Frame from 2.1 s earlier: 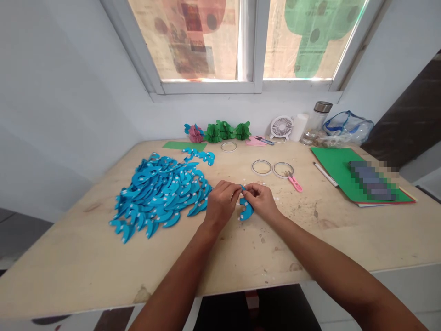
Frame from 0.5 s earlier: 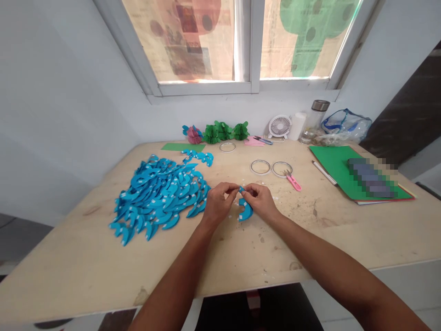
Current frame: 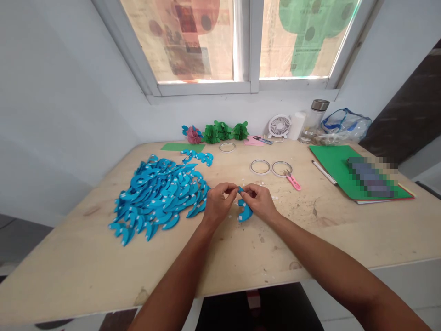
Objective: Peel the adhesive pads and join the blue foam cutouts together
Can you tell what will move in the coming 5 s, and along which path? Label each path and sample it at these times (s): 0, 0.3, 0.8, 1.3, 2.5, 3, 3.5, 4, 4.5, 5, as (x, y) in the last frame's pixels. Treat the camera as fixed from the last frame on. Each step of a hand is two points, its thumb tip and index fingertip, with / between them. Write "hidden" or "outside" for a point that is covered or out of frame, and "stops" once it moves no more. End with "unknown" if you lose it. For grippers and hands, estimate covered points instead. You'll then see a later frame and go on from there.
blue foam cutout with white adhesive pads: (245, 206) (245, 206) (244, 206) (245, 206) (247, 199) (247, 196) (242, 190) (237, 189) stops
left hand: (236, 190)/(238, 191) (238, 190)/(239, 191) (236, 190)/(238, 192) (235, 191)/(239, 192) (235, 189)/(235, 193) (246, 195)/(243, 193) (240, 190)/(238, 188) (236, 188)/(234, 186) stops
right hand: (241, 195)/(240, 196) (242, 194)/(240, 195) (241, 194)/(240, 195) (242, 194)/(240, 195) (243, 188)/(244, 191) (245, 185)/(245, 187) (243, 188)/(242, 190) (239, 191)/(240, 189) stops

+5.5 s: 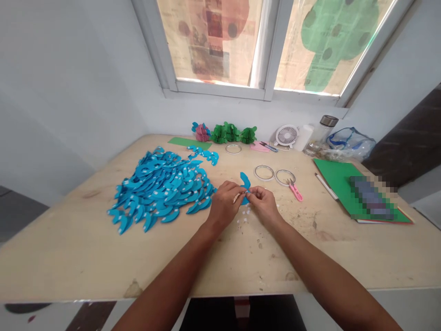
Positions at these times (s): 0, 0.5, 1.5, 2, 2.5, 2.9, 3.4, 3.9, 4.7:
left hand: (244, 194)/(248, 194) (242, 194)/(246, 195) (241, 193)/(244, 195) (241, 193)/(244, 195) (240, 194)/(244, 195) (240, 194)/(242, 195) (242, 196)/(243, 194) (239, 194)/(242, 196) (234, 193)/(236, 198)

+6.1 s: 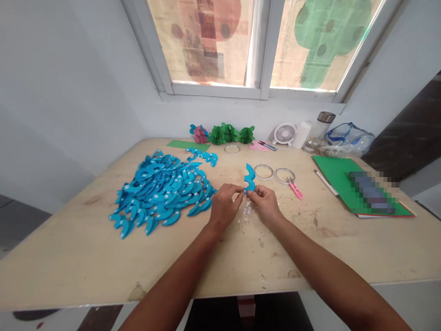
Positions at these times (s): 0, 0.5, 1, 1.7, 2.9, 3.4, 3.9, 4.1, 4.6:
left hand: (242, 193)/(244, 192) (243, 194)/(243, 193) (241, 194)/(243, 193) (242, 193)/(243, 193) (241, 193)/(244, 193) (242, 194)/(244, 195) (240, 195)/(242, 197) (239, 195)/(241, 198) (234, 191)/(234, 196)

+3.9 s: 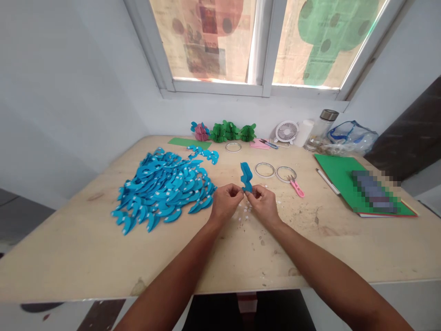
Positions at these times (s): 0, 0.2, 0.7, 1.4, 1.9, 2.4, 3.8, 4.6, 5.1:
blue foam cutout with white adhesive pads: hidden hidden hidden hidden hidden hidden (207, 184) (238, 178) (244, 181)
left hand: (241, 193)/(243, 195) (240, 193)/(242, 196) (236, 189)/(235, 194) (235, 191)/(238, 189) (236, 190)/(241, 187) (244, 188)/(243, 190) (212, 191)/(209, 189) (238, 191)/(238, 188) (242, 196)/(241, 193)
right hand: (248, 193)/(249, 198) (247, 193)/(251, 200) (249, 189)/(252, 195) (248, 190)/(249, 195) (248, 190)/(250, 195) (248, 190)/(250, 193) (250, 187)/(250, 193) (254, 184)/(252, 186) (251, 186)/(248, 188)

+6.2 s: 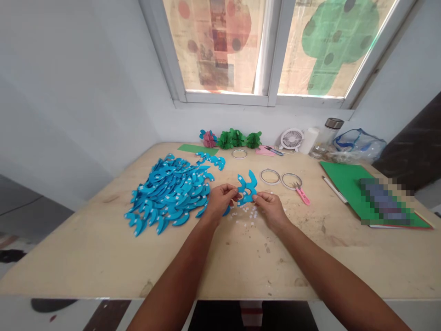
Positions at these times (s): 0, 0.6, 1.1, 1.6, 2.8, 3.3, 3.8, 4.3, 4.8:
left hand: (239, 190)/(238, 194) (241, 189)/(238, 195) (242, 190)/(241, 195) (242, 190)/(241, 196) (242, 190)/(241, 193) (241, 190)/(242, 193) (241, 190)/(243, 193) (241, 188)/(239, 190) (245, 190)/(241, 185)

